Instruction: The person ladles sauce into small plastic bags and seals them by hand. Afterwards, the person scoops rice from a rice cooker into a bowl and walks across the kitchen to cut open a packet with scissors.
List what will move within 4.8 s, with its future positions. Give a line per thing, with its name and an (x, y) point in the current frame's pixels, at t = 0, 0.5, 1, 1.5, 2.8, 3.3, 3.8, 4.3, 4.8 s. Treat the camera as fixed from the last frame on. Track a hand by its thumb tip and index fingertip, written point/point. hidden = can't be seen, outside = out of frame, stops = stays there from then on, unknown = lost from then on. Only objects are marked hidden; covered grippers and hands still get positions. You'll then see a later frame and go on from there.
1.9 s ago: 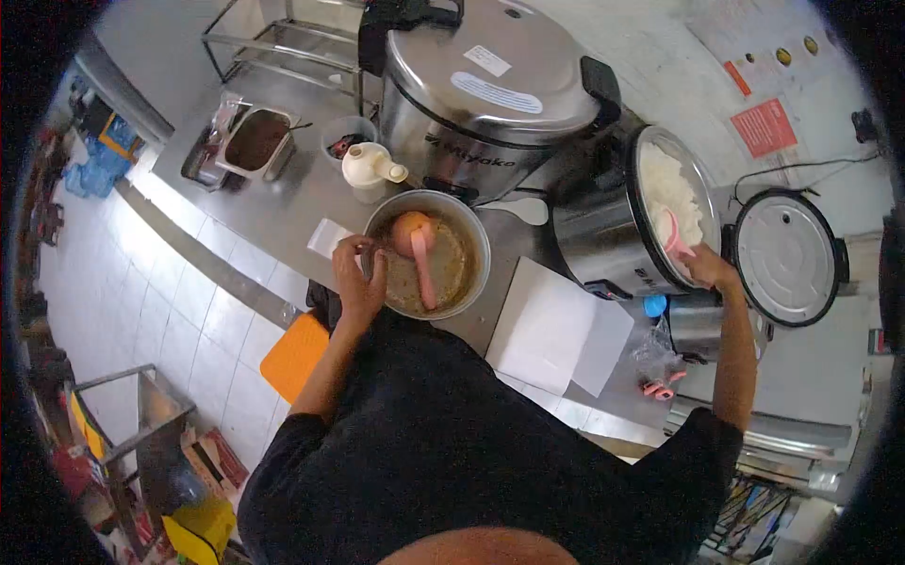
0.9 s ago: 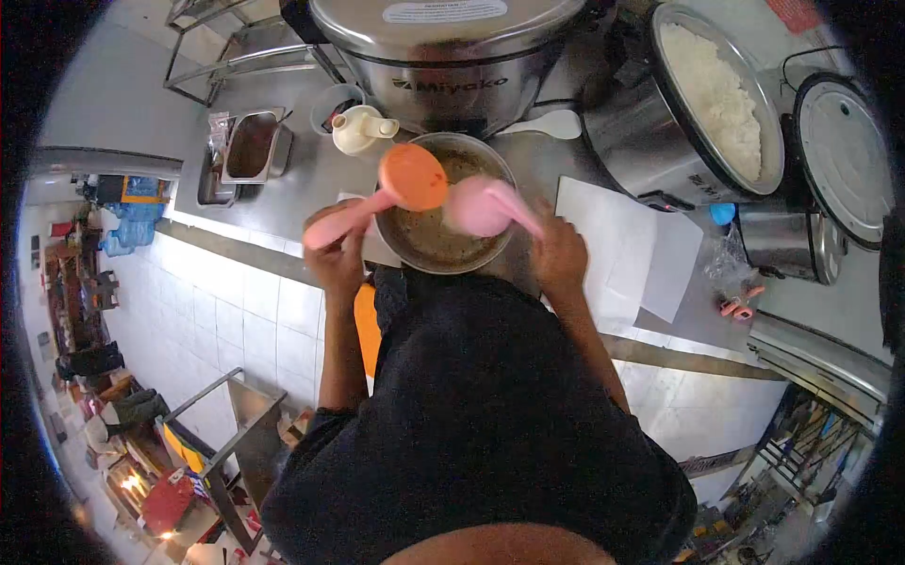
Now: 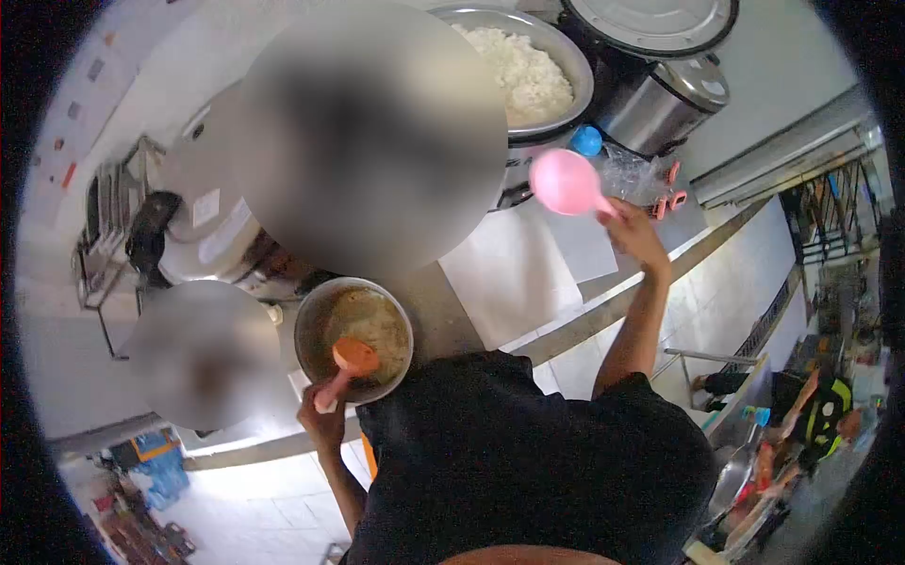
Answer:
orange ladle with pink handle: (349, 366) (349, 360) (353, 355) (364, 340) hidden hidden hidden hidden hidden
pink rice scoop: (570, 186) (562, 217) (562, 217) (562, 217) hidden hidden hidden hidden hidden
round hinged rice cooker lid: (653, 17) (653, 17) outside outside hidden hidden hidden hidden hidden
left hand: (336, 391)/(321, 386) (341, 388)/(327, 382) (324, 411)/(301, 403) (422, 481)/(428, 484) (261, 538)/(266, 522) (266, 561)/(270, 555) outside/(301, 561) outside outside
right hand: (597, 218)/(592, 216) (616, 158)/(631, 147) (719, 17)/(733, 31) (628, 19)/outside (214, 533)/(207, 525) (200, 530)/(196, 521) outside outside outside

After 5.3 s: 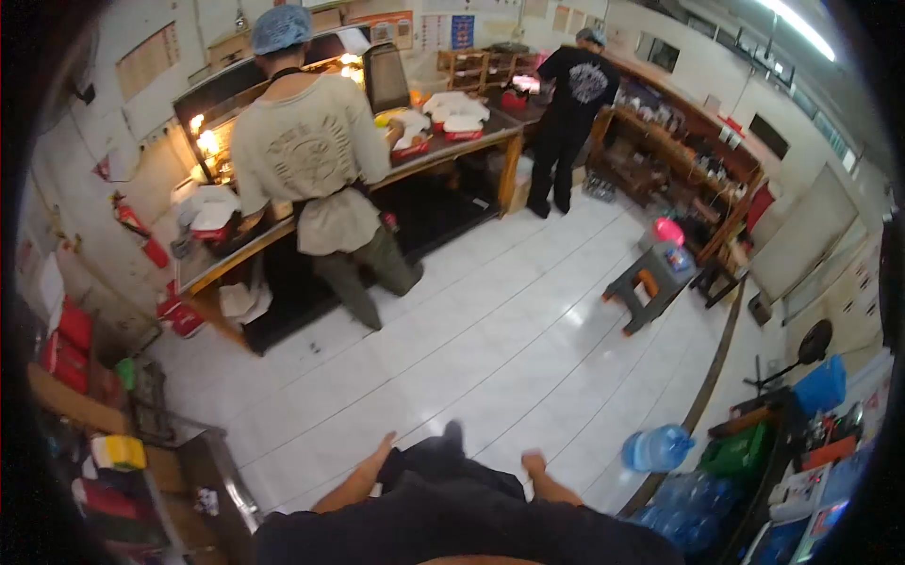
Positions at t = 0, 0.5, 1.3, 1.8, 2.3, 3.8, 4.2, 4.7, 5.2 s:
orange sauce packet: hidden hidden hidden (467, 42) (459, 47) (501, 92) (511, 166) (528, 389) outside
left hand: (394, 430)/(404, 444) (481, 243)/(477, 245) (463, 196)/(468, 211) (462, 217)/(458, 226) (486, 187)/(486, 198) (511, 211)/(509, 218) (509, 197)/(502, 201) (519, 390)/(516, 414) outside
right hand: (513, 449)/(514, 455) (549, 373)/(547, 378) (521, 155)/(521, 155) (493, 69)/(494, 68) (460, 52)/(460, 51) (486, 110)/(488, 114) (506, 182)/(498, 189) (502, 384)/(493, 389) outside

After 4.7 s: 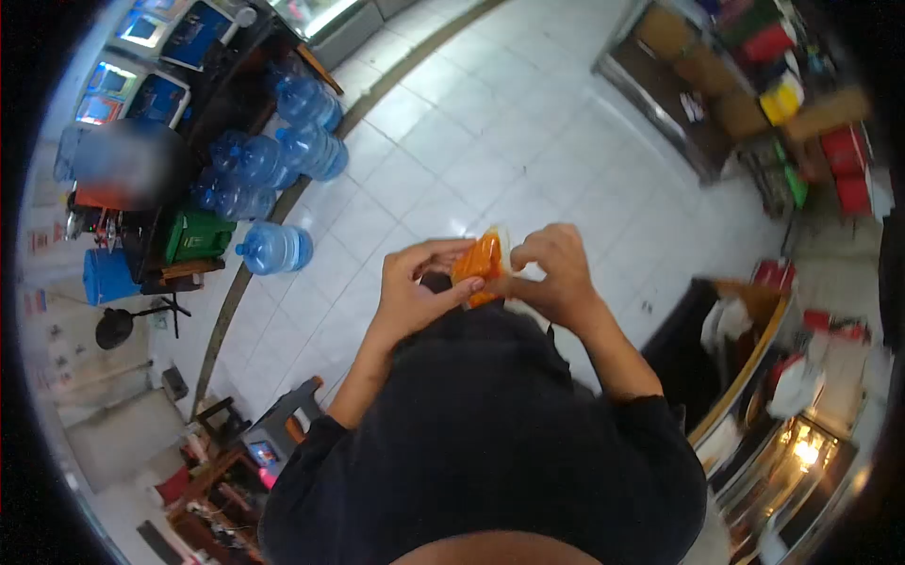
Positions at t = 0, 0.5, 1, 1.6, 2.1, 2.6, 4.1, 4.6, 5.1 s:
orange sauce packet: (481, 266) outside outside outside outside outside (807, 38) hidden hidden
left hand: (471, 279)/(470, 244) outside outside outside outside outside (804, 41)/(804, 44) (823, 60)/(824, 63) (829, 71)/(831, 73)
right hand: (498, 285)/(515, 272) outside outside outside outside outside (817, 79)/(822, 86) (817, 86)/(819, 90) (817, 61)/(816, 64)

